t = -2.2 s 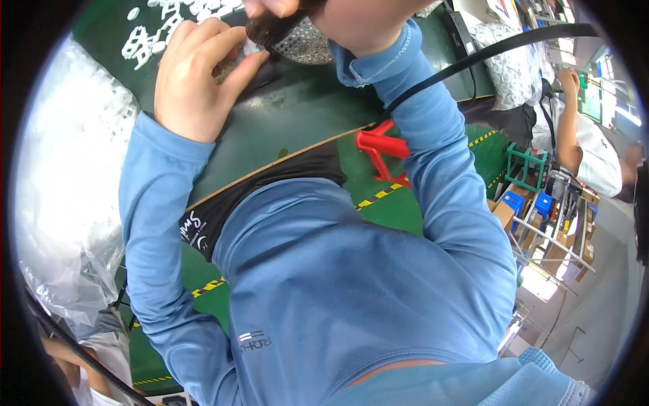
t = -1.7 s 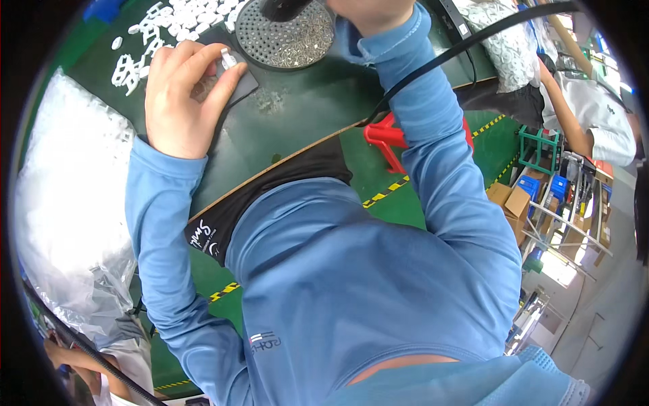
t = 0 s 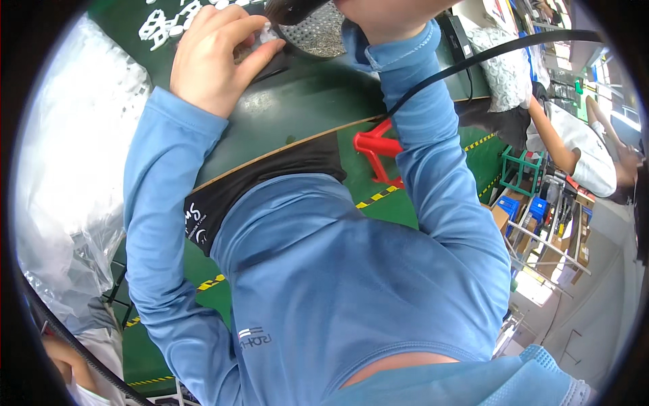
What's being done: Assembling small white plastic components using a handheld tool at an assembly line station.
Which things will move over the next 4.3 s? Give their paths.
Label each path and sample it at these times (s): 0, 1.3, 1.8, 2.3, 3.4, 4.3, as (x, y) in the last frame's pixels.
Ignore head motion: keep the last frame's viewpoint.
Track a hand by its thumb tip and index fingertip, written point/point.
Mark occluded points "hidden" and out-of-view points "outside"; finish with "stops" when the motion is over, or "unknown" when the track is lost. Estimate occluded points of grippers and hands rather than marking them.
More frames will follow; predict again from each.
black electric screwdriver: (294, 9) (267, 10) outside outside outside outside
left hand: (271, 45)/(250, 36) (268, 41)/(242, 38) (285, 54)/(276, 37) (274, 50)/(265, 35) outside outside

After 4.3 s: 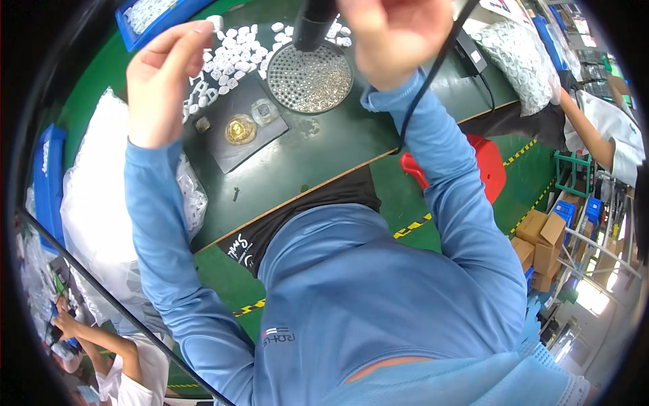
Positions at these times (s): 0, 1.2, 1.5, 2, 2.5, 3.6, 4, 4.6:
small white plastic cap: (215, 22) (254, 116) (258, 113) (258, 113) (258, 113) hidden hidden hidden
white plastic bracket: hidden hidden (221, 18) (223, 61) (219, 77) (253, 116) stops
left hand: (195, 33)/(206, 29) (188, 47)/(175, 59) (215, 26)/(212, 32) (237, 72)/(238, 59) (219, 84)/(229, 86) (227, 106)/(224, 92) (264, 118)/(252, 103) (264, 116)/(251, 101)
right hand: (316, 7)/outside (261, 114)/(253, 104) (269, 98)/(259, 77) (248, 68)/(238, 53) (248, 77)/(212, 59) (286, 91)/(279, 73) outside outside

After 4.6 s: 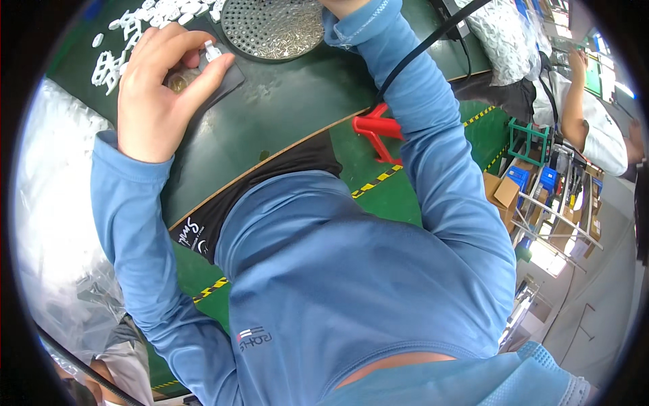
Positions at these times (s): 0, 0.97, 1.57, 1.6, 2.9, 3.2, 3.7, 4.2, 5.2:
black electric screwdriver: hidden (228, 19) (224, 28) (223, 28) (231, 10) (245, 6) (263, 4) (248, 16) (194, 44)
left hand: (220, 62)/(207, 42) (222, 58)/(209, 40) (220, 59)/(207, 41) (221, 59)/(208, 40) (221, 61)/(208, 42) (221, 62)/(208, 42) (218, 64)/(207, 42) (224, 61)/(210, 41) (228, 54)/(191, 57)

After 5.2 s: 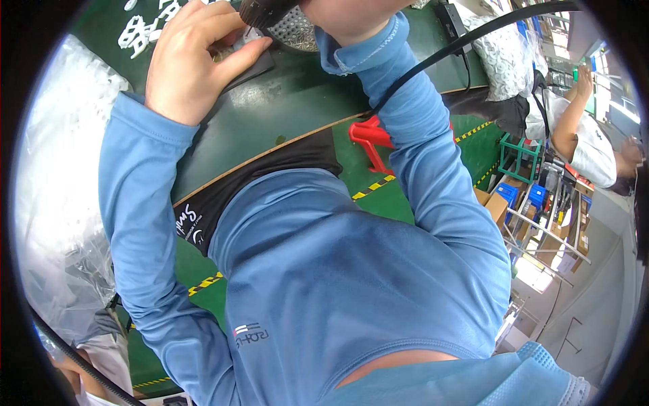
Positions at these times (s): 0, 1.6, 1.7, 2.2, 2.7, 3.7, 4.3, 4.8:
black electric screwdriver: (268, 10) outside outside outside outside outside stops
white plastic bracket: (250, 36) (255, 20) (218, 6) (191, 11) hidden hidden hidden hidden
small white plastic cap: hidden hidden hidden hidden hidden outside (243, 33) (243, 38)
left hand: (257, 41)/(222, 38) (255, 38)/(251, 8) (221, 29)/outside outside/(199, 6) unknown

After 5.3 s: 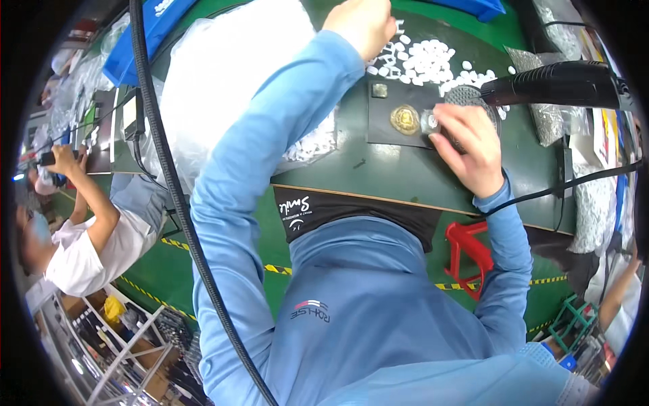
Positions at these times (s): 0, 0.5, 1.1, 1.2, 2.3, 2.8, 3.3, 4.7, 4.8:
white plastic bracket: (396, 27) (433, 91) (427, 113) stops
left hand: (388, 20)/(376, 18) (419, 78)/(421, 75) (384, 59)/(388, 55) (384, 60)/(389, 57) (392, 73)/(397, 67) (418, 118)/(425, 98) stops
right hand: (435, 130)/(436, 105) (438, 107)/(448, 81) (429, 122)/(428, 97) (429, 123)/(429, 96) (426, 131)/(429, 95) unknown

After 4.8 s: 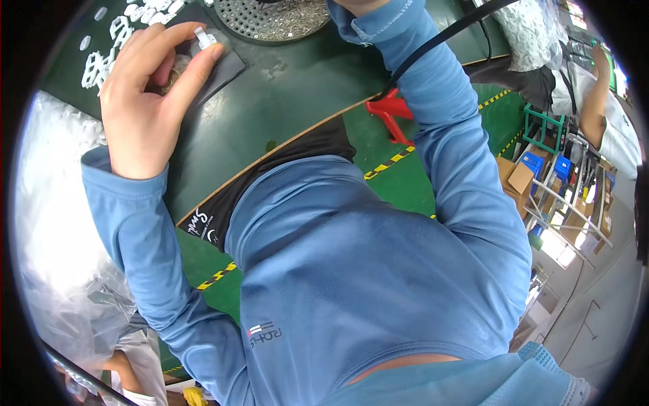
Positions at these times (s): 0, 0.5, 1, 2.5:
black electric screwdriver: hidden outside (219, 1) (193, 21)

